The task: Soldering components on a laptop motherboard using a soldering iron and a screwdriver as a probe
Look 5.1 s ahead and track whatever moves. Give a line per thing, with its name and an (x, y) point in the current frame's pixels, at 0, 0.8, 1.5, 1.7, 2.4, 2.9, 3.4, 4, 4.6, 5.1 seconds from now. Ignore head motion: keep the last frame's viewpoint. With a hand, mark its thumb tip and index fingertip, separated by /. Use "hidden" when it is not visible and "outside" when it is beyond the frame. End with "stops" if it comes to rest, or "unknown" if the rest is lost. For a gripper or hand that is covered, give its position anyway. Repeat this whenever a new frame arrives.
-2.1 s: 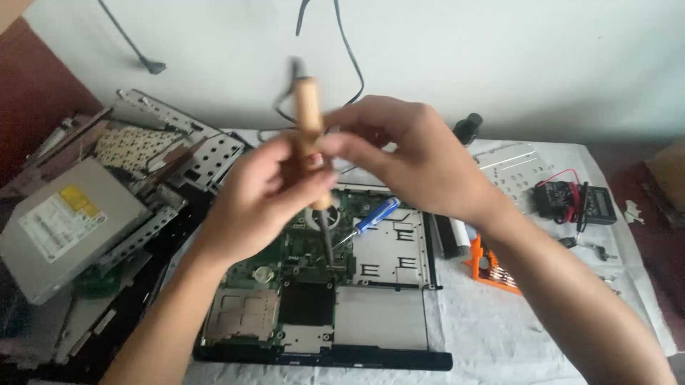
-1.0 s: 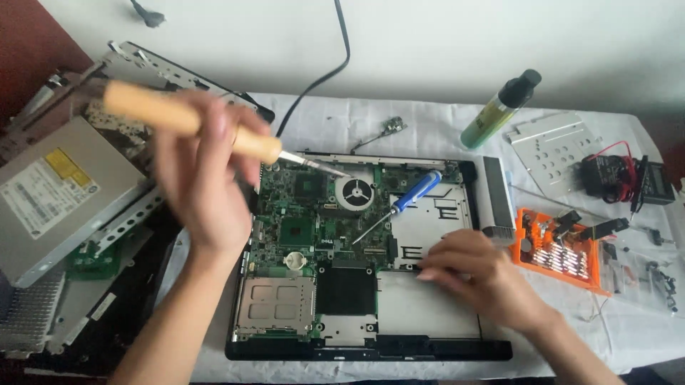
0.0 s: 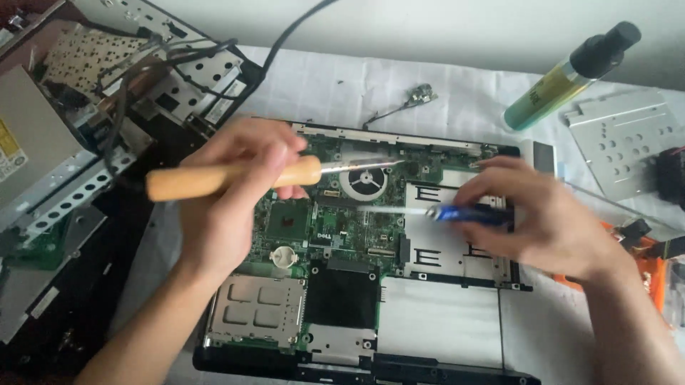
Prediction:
wooden-handled soldering iron: (273, 173) (208, 198) (200, 192) (196, 191) (248, 196) (255, 206) (255, 222) (252, 216) (252, 218) (262, 183)
blue-handled screwdriver: (441, 214) (508, 130) (476, 176) (453, 179) (442, 170) (462, 175) (482, 185) (505, 192) (502, 195) (500, 193)
left hand: (282, 158)/(291, 164) (198, 146)/(219, 195) (178, 137)/(199, 187) (169, 133)/(191, 184) (254, 160)/(257, 191) (271, 175)/(278, 199) (277, 195)/(283, 208) (271, 188)/(274, 207) (270, 189)/(274, 211) (293, 150)/(295, 180)
right hand: (465, 232)/(457, 211) (612, 202)/(516, 114) (512, 164)/(499, 170) (432, 212)/(440, 188) (433, 197)/(436, 183) (453, 199)/(450, 189) (476, 193)/(471, 181) (539, 168)/(498, 202) (531, 173)/(497, 203) (524, 173)/(492, 197)

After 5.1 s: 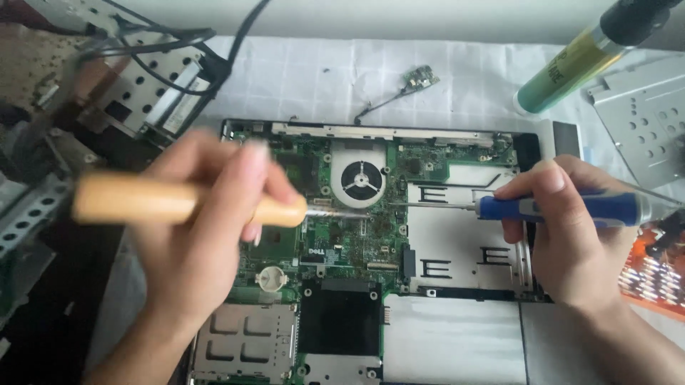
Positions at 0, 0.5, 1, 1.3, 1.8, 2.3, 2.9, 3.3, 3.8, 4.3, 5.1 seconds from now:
wooden-handled soldering iron: (219, 206) (222, 172) (219, 172) (219, 170) (205, 192) (208, 190) (206, 189) (208, 192) stops
blue-handled screwdriver: (519, 209) (514, 204) (516, 204) (515, 205) (514, 204) (513, 210) (508, 215) (509, 220) (508, 225) (507, 224) (506, 230)
left hand: (254, 163)/(263, 198) (231, 112)/(244, 166) (224, 108)/(238, 168) (224, 108)/(236, 157) (224, 140)/(234, 191) (225, 137)/(226, 188) (221, 132)/(226, 184) (226, 134)/(226, 188) stops
right hand: (542, 167)/(503, 195) (538, 168)/(502, 193) (538, 168)/(503, 194) (538, 169)/(504, 192) (536, 170)/(504, 192) (533, 173)/(503, 199) (528, 178)/(500, 205) (527, 182)/(501, 208) (522, 188)/(497, 213) (519, 188)/(495, 213) (515, 193)/(492, 218)

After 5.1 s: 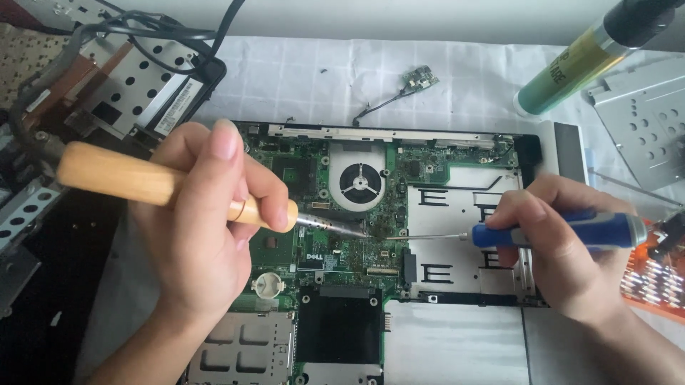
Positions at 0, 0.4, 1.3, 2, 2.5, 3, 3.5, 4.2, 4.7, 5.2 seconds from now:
wooden-handled soldering iron: (212, 200) (208, 198) (212, 202) (210, 204) (209, 218) (211, 247) (209, 267) (209, 274) (182, 240) (157, 205)
left hand: (227, 137)/(229, 197) (222, 136)/(227, 195) (228, 141)/(233, 198) (229, 143)/(233, 200) (237, 160)/(245, 212) (250, 192)/(258, 223) (259, 217)/(265, 248) (265, 225)/(264, 248) (200, 182)/(221, 212) (73, 132)/(165, 174)

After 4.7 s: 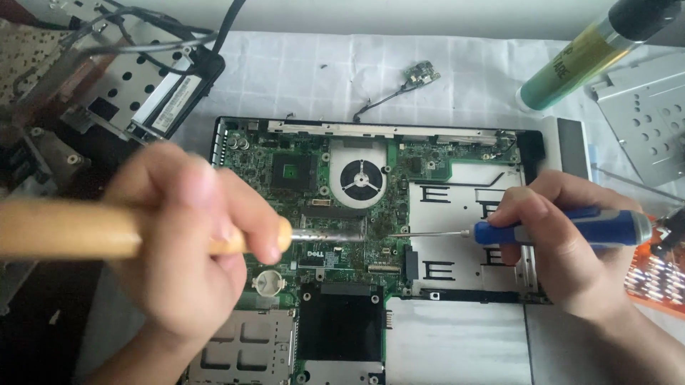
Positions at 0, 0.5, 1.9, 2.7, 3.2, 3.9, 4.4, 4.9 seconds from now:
wooden-handled soldering iron: (177, 233) (151, 197) (157, 191) (159, 193) stops
left hand: (195, 174)/(216, 205) (64, 122)/(160, 167) (118, 112)/(187, 194) (121, 114)/(187, 194) (131, 116)/(198, 181) (125, 115)/(179, 181) (128, 119)/(181, 181) (133, 118)/(180, 183)

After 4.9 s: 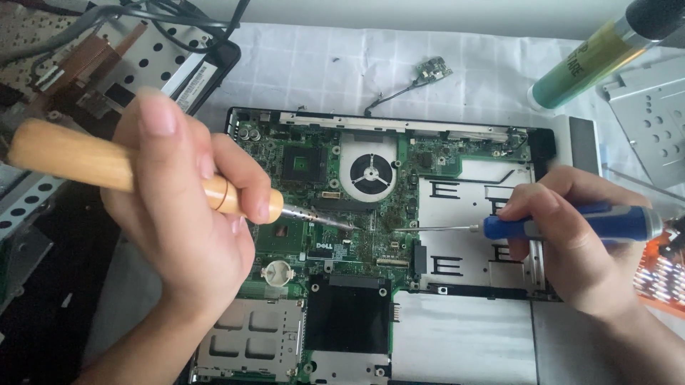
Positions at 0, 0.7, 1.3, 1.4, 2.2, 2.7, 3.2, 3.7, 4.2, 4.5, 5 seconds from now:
wooden-handled soldering iron: (184, 185) (183, 186) (190, 188) (197, 188) (205, 189) (211, 188) (217, 189) (217, 192) (211, 192) (216, 198) (222, 192)
left hand: (158, 106)/(198, 174) (160, 105)/(190, 180) (163, 114)/(200, 182) (173, 113)/(216, 193) (189, 115)/(218, 180) (171, 114)/(206, 180) (174, 111)/(209, 178) (184, 116)/(213, 176) (175, 113)/(204, 177) (182, 120)/(210, 185) (187, 116)/(214, 179)
right hand: (533, 190)/(511, 216) (533, 190)/(507, 214) (535, 188)/(510, 215) (533, 187)/(511, 216) (534, 191)/(510, 215) (524, 191)/(501, 219) stops

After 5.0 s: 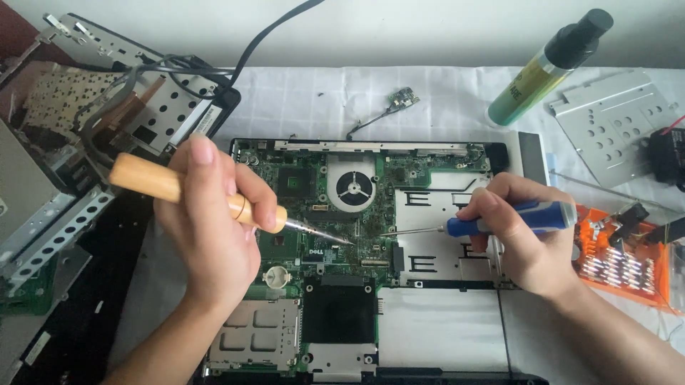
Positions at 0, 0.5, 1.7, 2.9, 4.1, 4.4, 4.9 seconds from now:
wooden-handled soldering iron: (230, 205) (220, 201) (276, 163) stops
blue-handled screwdriver: (476, 225) (478, 224) (486, 232) (499, 186) (488, 189) stops
left hand: (204, 149)/(223, 196) (185, 144)/(214, 189) (254, 126)/(266, 153) stops
right hand: (479, 194)/(467, 223) (481, 195)/(466, 220) (485, 202)/(470, 233) (512, 159)/(495, 183) (496, 168)/(480, 186) stops

